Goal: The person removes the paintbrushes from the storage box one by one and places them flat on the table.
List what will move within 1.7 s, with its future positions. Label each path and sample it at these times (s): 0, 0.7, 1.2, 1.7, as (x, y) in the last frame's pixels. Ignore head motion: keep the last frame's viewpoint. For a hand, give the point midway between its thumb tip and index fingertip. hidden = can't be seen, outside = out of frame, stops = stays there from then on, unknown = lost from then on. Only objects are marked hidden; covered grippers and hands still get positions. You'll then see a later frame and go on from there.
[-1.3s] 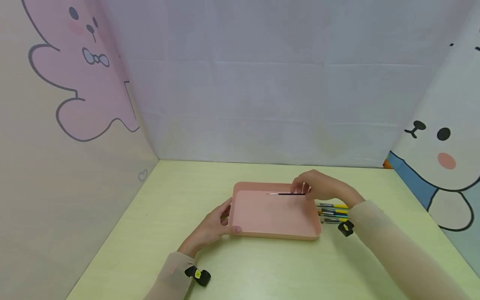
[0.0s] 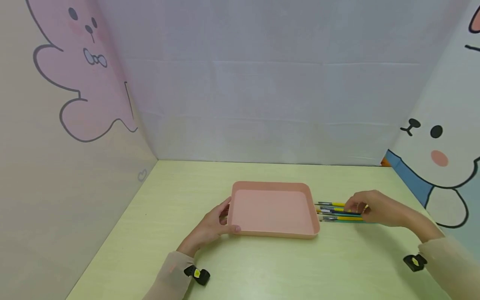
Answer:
thin dark-handled paintbrush: (344, 212) (346, 223) stops
right hand: (351, 215) (355, 226) stops

